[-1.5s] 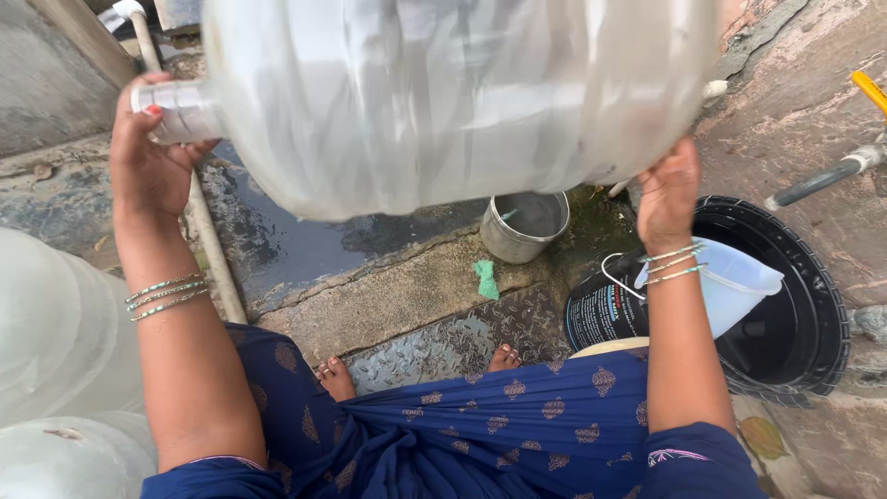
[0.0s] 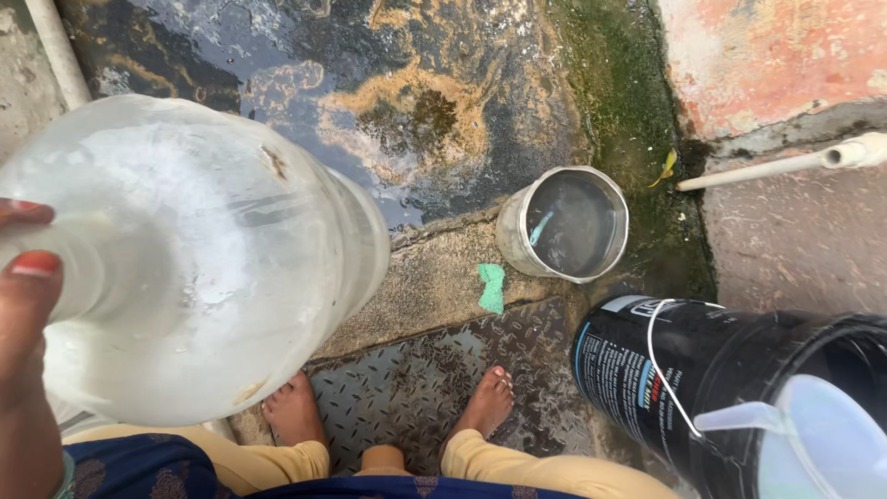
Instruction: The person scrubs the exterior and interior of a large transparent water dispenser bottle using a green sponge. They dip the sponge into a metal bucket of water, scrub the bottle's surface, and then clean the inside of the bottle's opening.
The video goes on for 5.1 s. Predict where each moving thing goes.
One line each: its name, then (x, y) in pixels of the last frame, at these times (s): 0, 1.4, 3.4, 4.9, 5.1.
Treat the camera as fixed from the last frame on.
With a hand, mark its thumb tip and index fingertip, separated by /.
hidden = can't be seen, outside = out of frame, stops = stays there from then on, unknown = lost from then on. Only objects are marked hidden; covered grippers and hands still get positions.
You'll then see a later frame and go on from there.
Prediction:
large transparent water bottle: (208, 256) (460, 277) (471, 317) (467, 349) (470, 346)
left hand: (59, 255)/(43, 217) (66, 176)/(104, 147) (217, 175)/(205, 187) (215, 220)/(168, 223) (210, 223)/(162, 223)
right hand: (615, 385)/(583, 388) outside/(845, 372) outside (689, 416)/(678, 386) (673, 414)/(667, 378)

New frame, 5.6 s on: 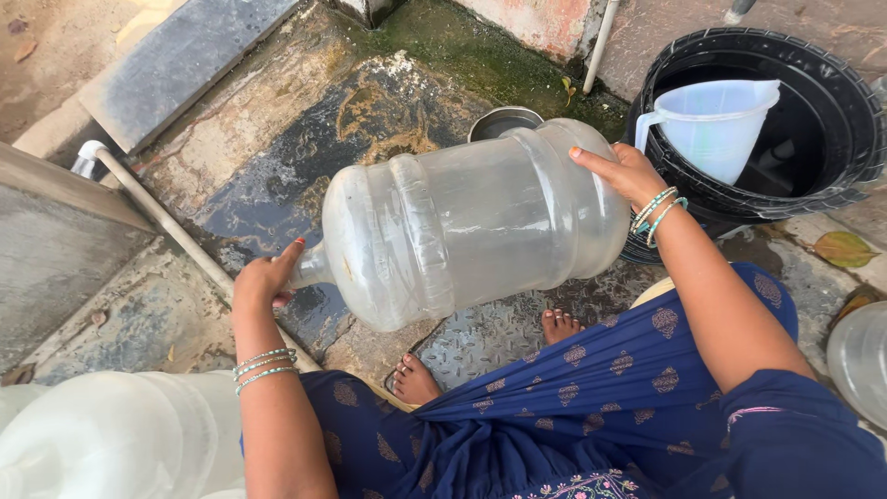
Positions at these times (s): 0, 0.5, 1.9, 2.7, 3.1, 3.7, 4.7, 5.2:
large transparent water bottle: (471, 225) (457, 234) (452, 239) (436, 134) (428, 228) (441, 198) (452, 216) (456, 213)
left hand: (302, 242)/(286, 276) (303, 250)/(287, 287) (310, 242)/(294, 283) (233, 207)/(249, 215) (239, 217)/(260, 253) (270, 221)/(276, 257) (292, 228)/(297, 276) (297, 229)/(302, 275)
right hand: (577, 156)/(590, 163) (576, 153)/(585, 164) (570, 153)/(578, 177) (718, 99)/(682, 72) (565, 156)/(565, 178) (597, 119)/(580, 135) (593, 127)/(580, 147) (594, 126)/(583, 146)

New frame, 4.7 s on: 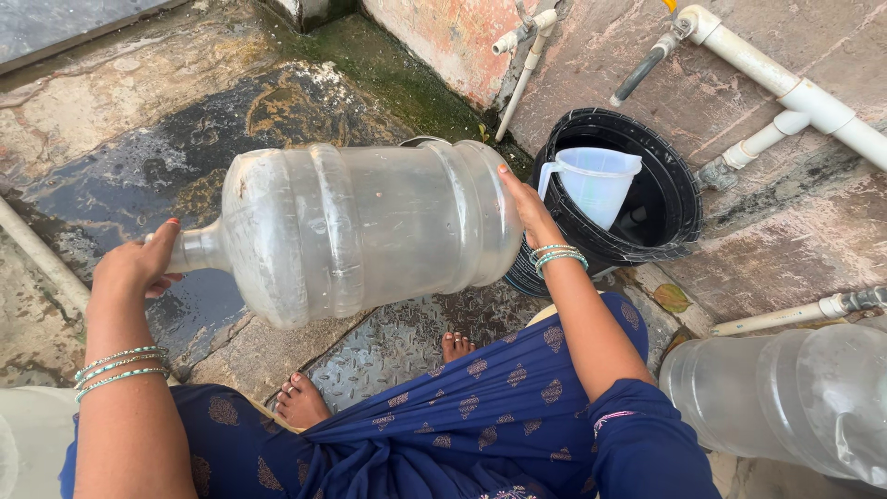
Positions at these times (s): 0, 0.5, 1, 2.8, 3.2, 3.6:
large transparent water bottle: (367, 229) (371, 227) (376, 222) hidden (274, 233) (278, 229)
right hand: (505, 168)/(490, 185) (506, 168)/(493, 185) (517, 164)/(504, 173) (664, 310)/(628, 298) outside/(776, 287) outside/(881, 337)

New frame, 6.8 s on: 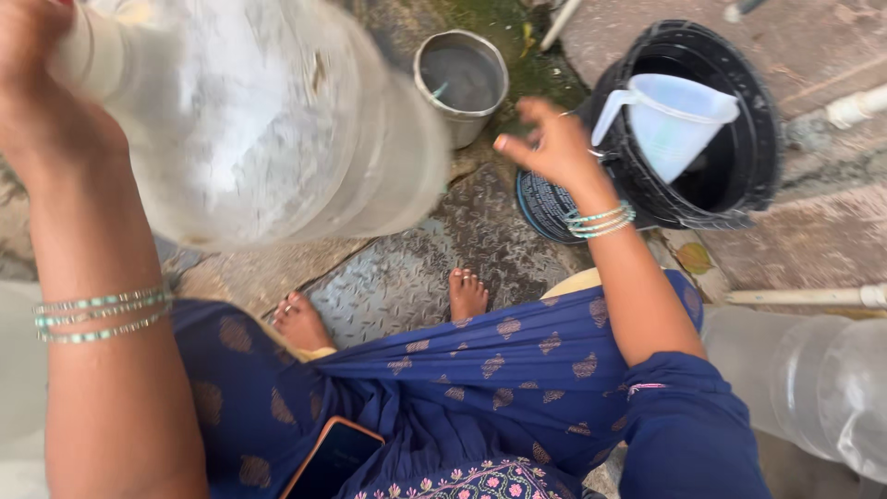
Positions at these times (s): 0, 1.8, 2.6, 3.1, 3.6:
large transparent water bottle: (263, 118) hidden hidden hidden (320, 150)
green sponge: hidden hidden hidden (399, 119) (326, 180)
right hand: (507, 149)/(527, 110) (411, 172)/(418, 164) unknown

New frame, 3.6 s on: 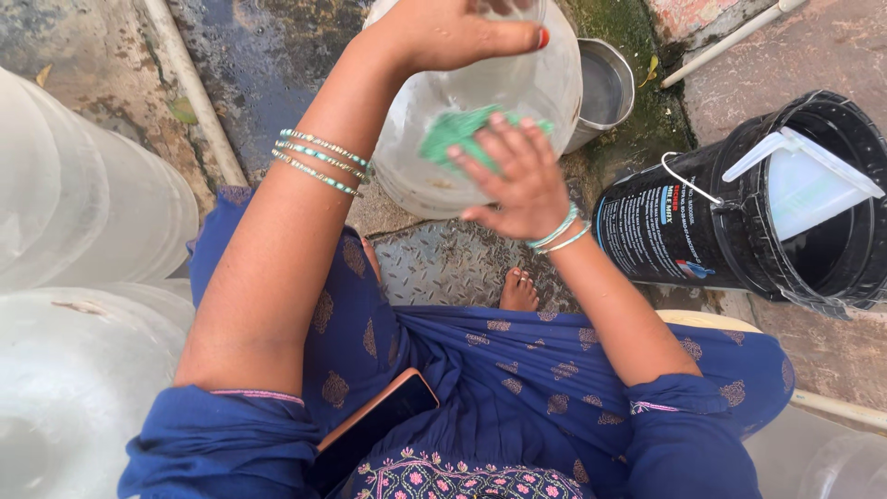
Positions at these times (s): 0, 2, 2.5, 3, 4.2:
large transparent water bottle: (471, 108) hidden hidden (497, 125) (519, 117)
green sponge: (468, 139) (462, 163) (593, 106) (494, 177) (546, 130)
right hand: (460, 212)/(459, 143) (434, 253)/(424, 183) (598, 160)/(607, 77) (487, 263)/(468, 193) (497, 181)/(530, 97)

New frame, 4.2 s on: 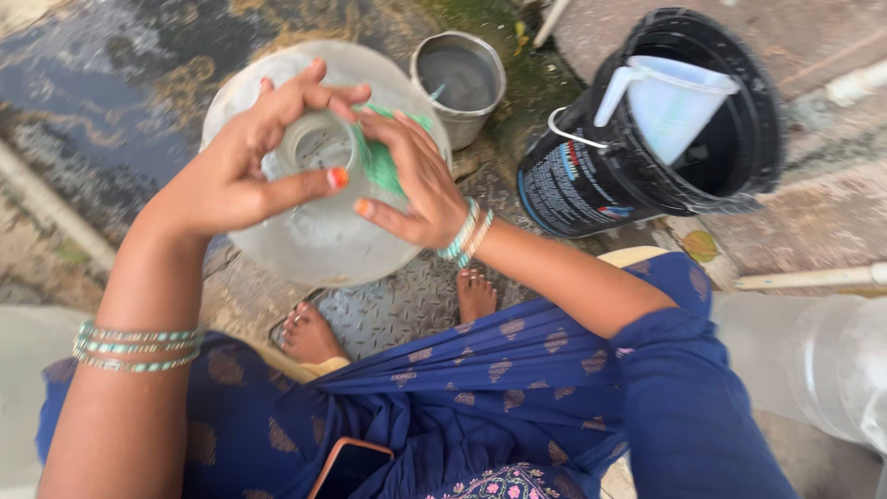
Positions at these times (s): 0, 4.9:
large transparent water bottle: (328, 164) (294, 163)
green sponge: (387, 152) (323, 199)
left hand: (341, 187)/(350, 126) (369, 118)/(313, 57)
right hand: (359, 221)/(358, 127) (349, 218)/(321, 211)

